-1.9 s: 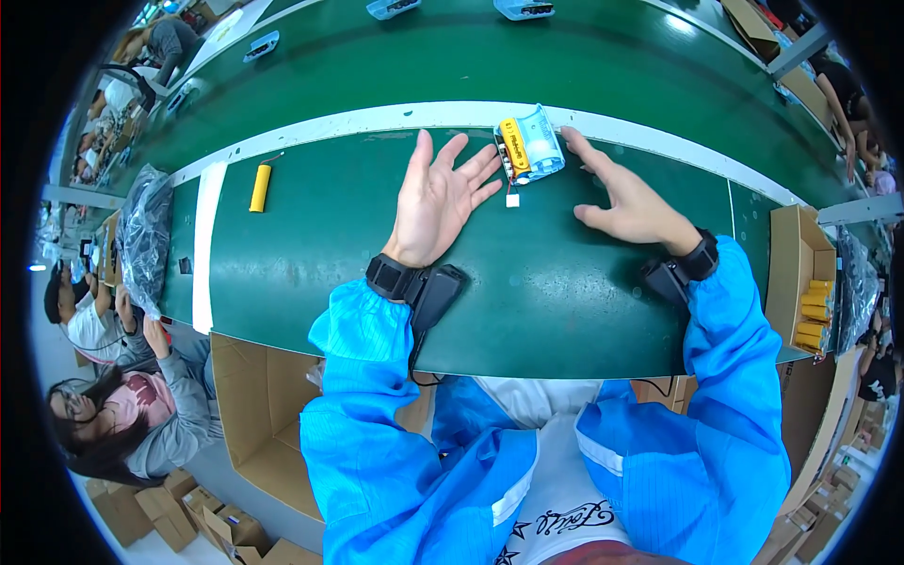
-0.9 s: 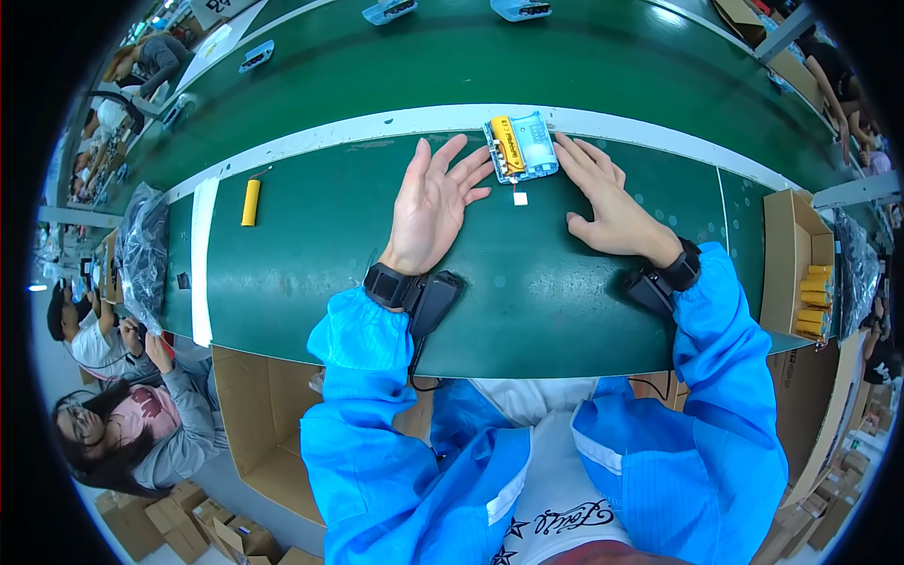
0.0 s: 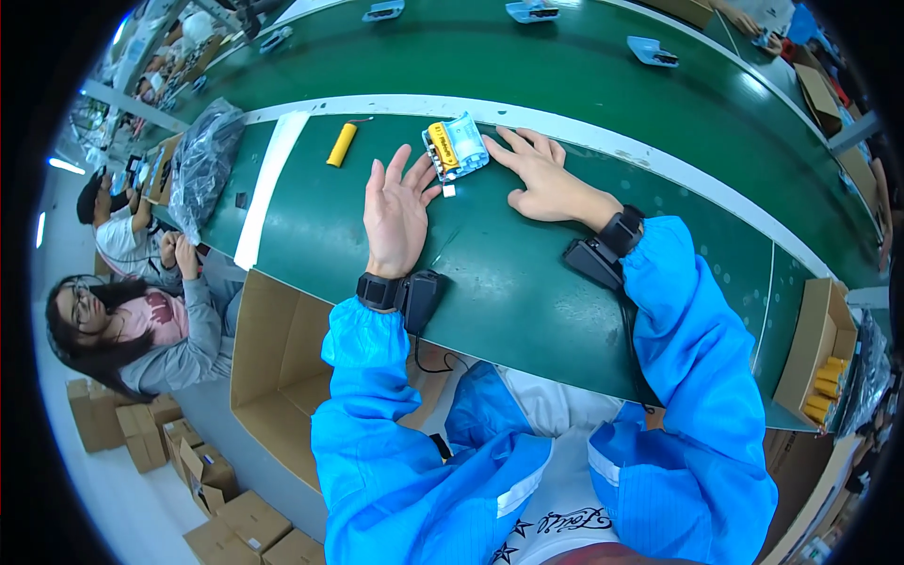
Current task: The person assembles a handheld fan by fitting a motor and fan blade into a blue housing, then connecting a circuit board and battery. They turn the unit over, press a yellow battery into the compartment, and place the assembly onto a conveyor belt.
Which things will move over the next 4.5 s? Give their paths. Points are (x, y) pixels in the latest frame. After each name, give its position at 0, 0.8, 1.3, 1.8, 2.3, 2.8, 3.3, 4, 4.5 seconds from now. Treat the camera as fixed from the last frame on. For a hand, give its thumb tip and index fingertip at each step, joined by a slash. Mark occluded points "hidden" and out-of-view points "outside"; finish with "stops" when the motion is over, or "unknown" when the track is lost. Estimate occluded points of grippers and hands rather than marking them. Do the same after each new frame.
yellow battery with wire: (342, 144) (342, 144) (336, 146) (634, 180) (745, 225) (735, 216) (722, 214) (703, 231) (707, 244)
blue fan housing with circuit board: (651, 52) (651, 52) (651, 52) (651, 52) (651, 52) (735, 89) (691, 182) (664, 180) (647, 184)
left hand: (373, 161)/(415, 146) (390, 164)/(383, 155) (337, 153)/(315, 157) (614, 193)/(611, 174) (675, 111)/(666, 93) (670, 92)/(668, 84) (651, 204)/(649, 189) (691, 176)/(683, 170) (653, 181)/(662, 166)
right hand: (520, 199)/(489, 139) (525, 183)/(501, 140) (607, 220)/(591, 206) (631, 194)/(618, 173) (753, 201)/(740, 193) (736, 188)/(716, 180) (722, 178)/(707, 182) (702, 192)/(681, 206) (699, 195)/(679, 195)

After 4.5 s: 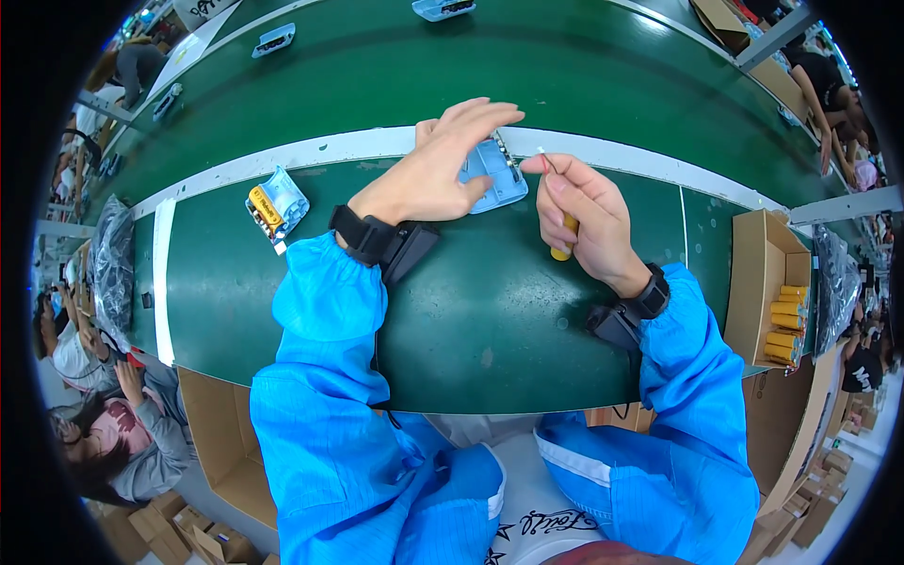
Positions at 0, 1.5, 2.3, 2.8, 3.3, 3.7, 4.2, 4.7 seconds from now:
yellow battery with wire: (565, 237) (556, 247) (550, 234) (574, 244) (572, 244) (574, 244) (585, 237) (582, 241)
blue fan housing with circuit board: (494, 175) (522, 178) (530, 179) (545, 187) (546, 188) (550, 190) (563, 187) (562, 180)
left hand: (501, 170)/(508, 148) (537, 172)/(537, 153) (516, 196)/(503, 164) (535, 203)/(517, 173) (534, 206)/(520, 174) (534, 207)/(524, 177) (540, 204)/(531, 180) (544, 209)/(527, 178)
right hand: (553, 173)/(528, 181) (542, 182)/(512, 181) (550, 166)/(538, 169) (539, 180)/(536, 177) (541, 176)/(540, 177) (544, 175)/(545, 179) (557, 169)/(559, 175) (583, 201)/(588, 177)

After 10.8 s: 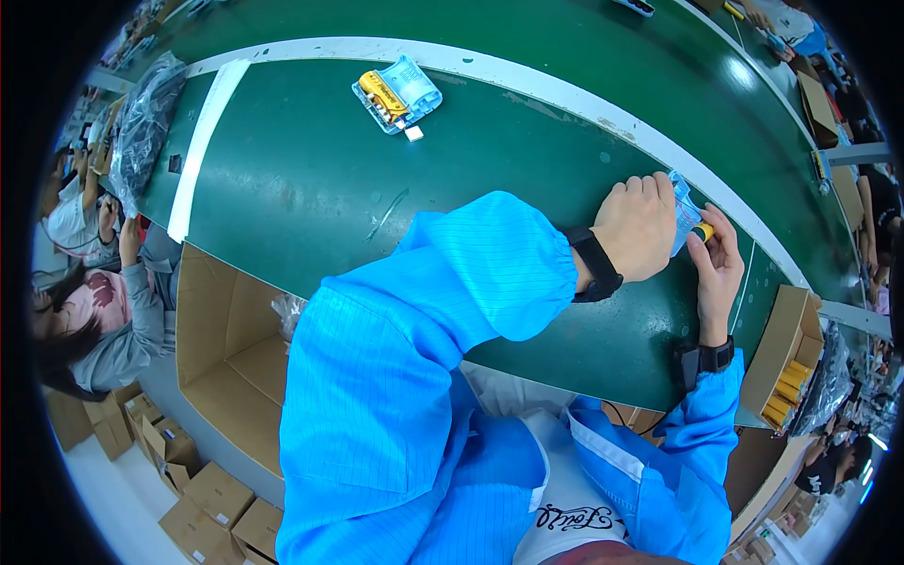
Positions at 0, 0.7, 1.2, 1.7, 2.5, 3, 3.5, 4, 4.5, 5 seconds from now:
yellow battery with wire: (703, 232) (704, 232) (704, 233) hidden hidden (704, 232) (709, 227) (691, 204) (678, 206) (681, 218)

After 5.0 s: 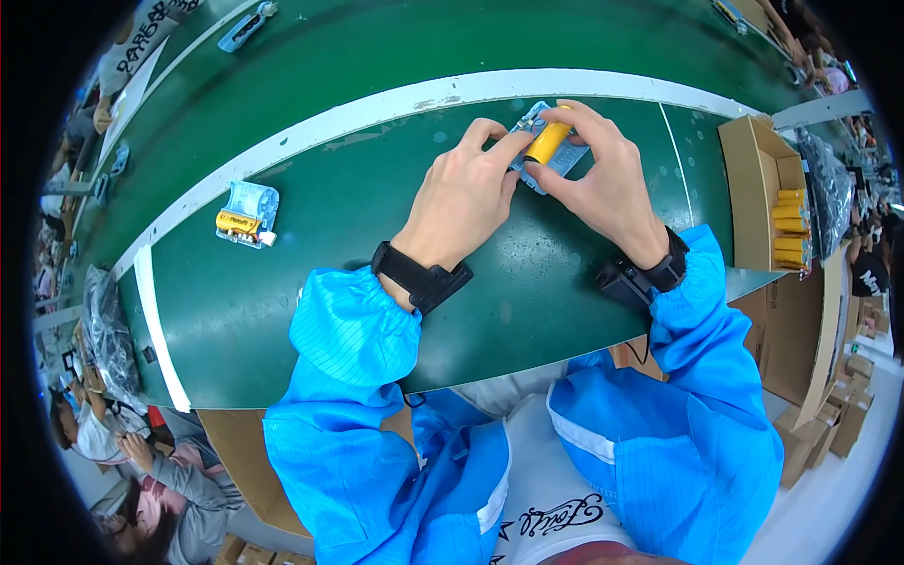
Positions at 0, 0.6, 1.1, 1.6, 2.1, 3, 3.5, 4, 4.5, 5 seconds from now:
yellow battery with wire: (549, 138) (549, 130) (526, 135) (536, 125) (540, 128) (537, 129) (530, 120) (516, 75) (529, 4) (529, 4)
blue fan housing with circuit board: (545, 147) (528, 139) (527, 134) (539, 136) (546, 137) (541, 140) (532, 139) (517, 85) (537, 10) (537, 10)
left hand: (512, 175)/(526, 140) (501, 170)/(503, 136) (505, 165)/(497, 135) (515, 139)/(504, 136) (505, 139)/(503, 130) (498, 157)/(506, 137) (525, 147)/(496, 120) (467, 179)/(445, 163) (432, 189)/(429, 195) (464, 183)/(458, 183)
right hand: (540, 165)/(542, 121) (525, 159)/(526, 126) (517, 156)/(520, 117) (518, 161)/(519, 120) (519, 163)/(532, 113) (518, 167)/(530, 119) (519, 166)/(525, 126) (505, 104)/(525, 50) (585, 28)/(593, 7) (803, 192)/(802, 191)

